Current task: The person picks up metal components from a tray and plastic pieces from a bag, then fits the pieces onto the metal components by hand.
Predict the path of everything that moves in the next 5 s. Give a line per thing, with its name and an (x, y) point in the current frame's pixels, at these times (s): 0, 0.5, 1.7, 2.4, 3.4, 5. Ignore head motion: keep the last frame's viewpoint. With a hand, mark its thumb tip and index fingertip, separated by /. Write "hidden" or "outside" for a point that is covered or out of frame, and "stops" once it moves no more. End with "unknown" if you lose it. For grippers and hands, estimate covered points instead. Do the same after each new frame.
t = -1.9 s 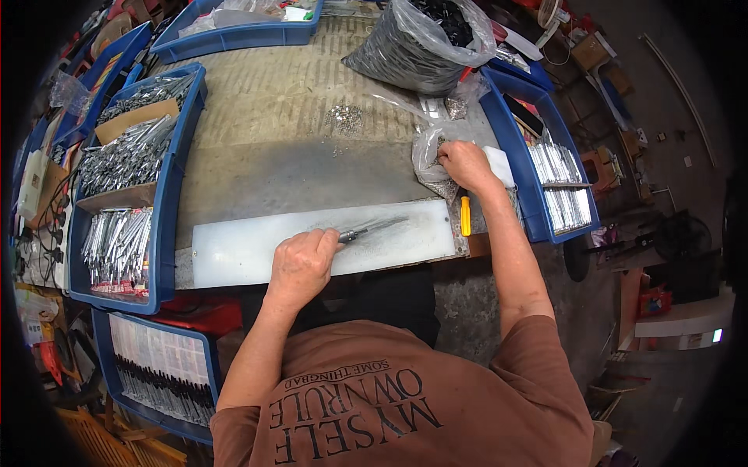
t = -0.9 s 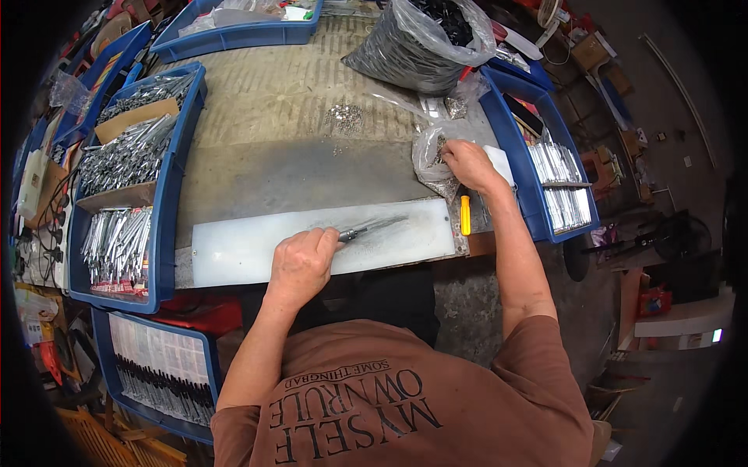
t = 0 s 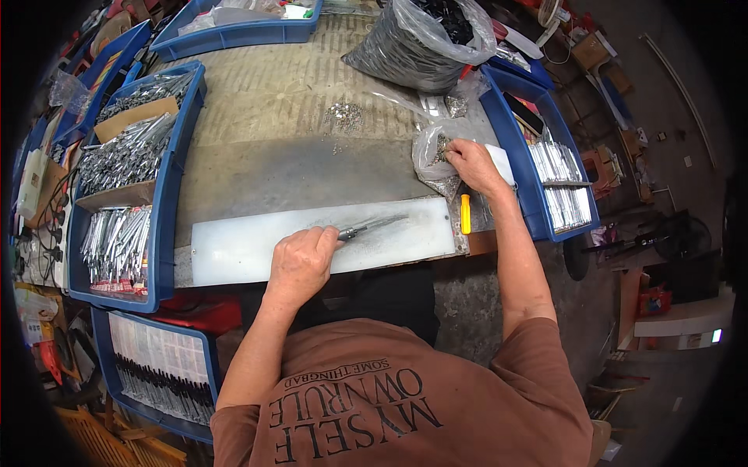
right hand: (449, 153)/(450, 151) (451, 152)/(453, 151) (427, 214)/(427, 211) (424, 220)/(426, 216) (364, 233)/(373, 230) (354, 233)/(359, 230)

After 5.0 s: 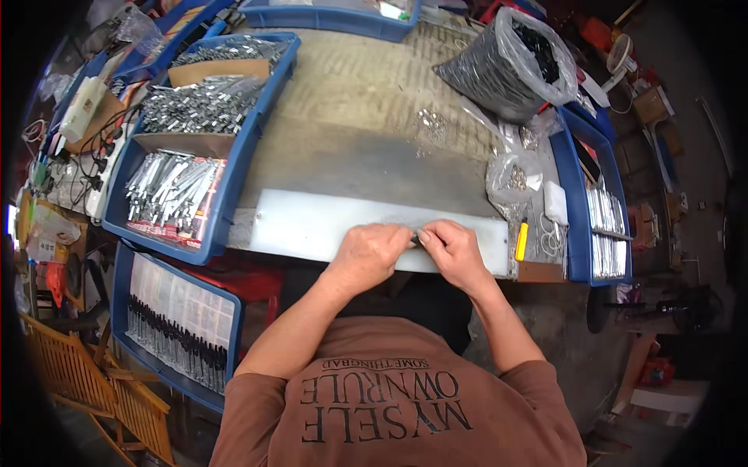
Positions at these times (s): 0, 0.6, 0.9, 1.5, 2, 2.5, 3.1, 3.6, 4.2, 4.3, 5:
metal compass with black plastic head: (414, 237) (421, 232) (419, 224) (351, 82) (339, 70) (331, 63) (329, 57) (329, 57) (336, 69) stops
left hand: (411, 244)/(404, 238) (412, 238)/(408, 232) (411, 228)/(407, 221) (348, 86)/(349, 83) (333, 72)/(339, 68) (343, 72)/(350, 63) (368, 96)/(367, 79) (293, 63)/(290, 55) (327, 70)/(335, 67) (330, 70)/(337, 68) (343, 70)/(347, 58)
right hand: (423, 236)/(426, 234) (425, 230)/(425, 234) (424, 222)/(425, 226) (425, 213)/(428, 198) (426, 221)/(429, 202) (428, 219)/(431, 201) (432, 207)/(435, 192) (430, 207)/(432, 192) (423, 220)/(425, 205) stops

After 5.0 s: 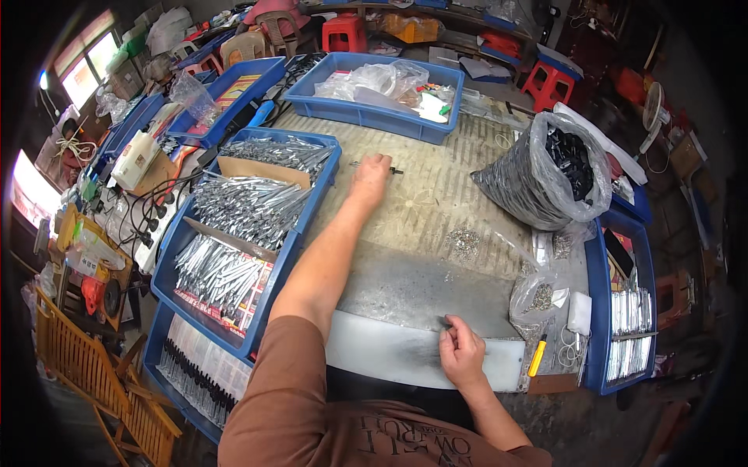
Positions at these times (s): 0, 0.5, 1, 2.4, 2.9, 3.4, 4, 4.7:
silver metal compass leg: hidden hidden hidden (407, 339) (405, 353) (416, 337) (420, 332) (440, 331)
left hand: (385, 172)/(389, 159) (428, 284)/(428, 256) (248, 268)/(245, 259) (416, 354)/(414, 348) (408, 350)/(405, 348) (420, 333)/(412, 331) (423, 328)/(418, 328) (444, 326)/(441, 325)
right hand: (445, 333)/(449, 318) (452, 326)/(454, 314) (455, 322)/(456, 313) (407, 371)/(409, 366) (454, 372)/(453, 361) (617, 302)/(618, 299) (609, 314)/(607, 312) (610, 301)/(612, 300)

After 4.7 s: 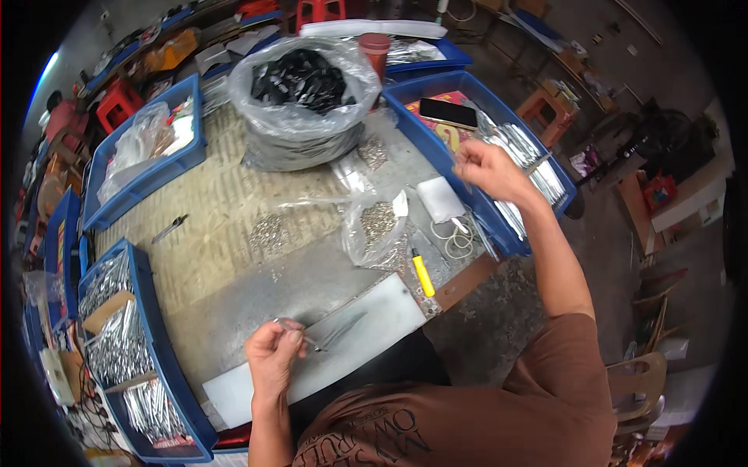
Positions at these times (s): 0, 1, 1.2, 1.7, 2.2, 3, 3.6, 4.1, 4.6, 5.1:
silver metal compass leg: (299, 336) (308, 345) (302, 344) (304, 353) (319, 358) (324, 358) (322, 361) (338, 388) (321, 341) (306, 336)
silver metal compass leg: (459, 163) (327, 349) (320, 340) (322, 338) (323, 356) (328, 355) (326, 359) (342, 388) (324, 342) (310, 339)
left hand: (298, 330)/(296, 331) (303, 333)/(307, 328) (298, 335)/(301, 330) (300, 346)/(307, 341) (318, 356)/(322, 347) (323, 353)/(329, 351) (321, 353)/(327, 358) (342, 372)/(340, 377) (324, 347)/(318, 344) (307, 342)/(302, 345)
right hand: (460, 170)/(462, 167) (330, 354)/(325, 353) (333, 354)/(330, 345) (332, 353)/(331, 347) (335, 362)/(332, 359) (334, 363)/(332, 362) (332, 363)/(331, 364) (334, 367)/(339, 357) (320, 334)/(332, 337) (331, 99)/(332, 90)

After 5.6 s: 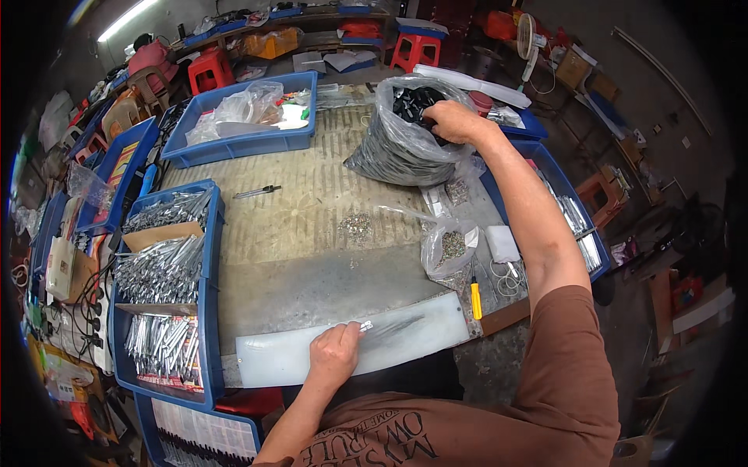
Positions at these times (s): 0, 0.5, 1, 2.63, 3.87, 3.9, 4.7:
silver metal compass leg: (362, 326) (362, 323) (362, 323) hidden (379, 360) (379, 359) (374, 353)
silver metal compass leg: (365, 329) (364, 327) (364, 326) hidden (381, 362) (381, 362) (376, 356)
black plastic compass head: hidden hidden (449, 118) (393, 344) (389, 355) stops
right hand: (441, 126)/(431, 122) (439, 130)/(438, 124) (458, 122)/(451, 114) (405, 323)/(407, 336) (396, 343)/(398, 352) (397, 342)/(398, 351) (393, 355)/(388, 340)

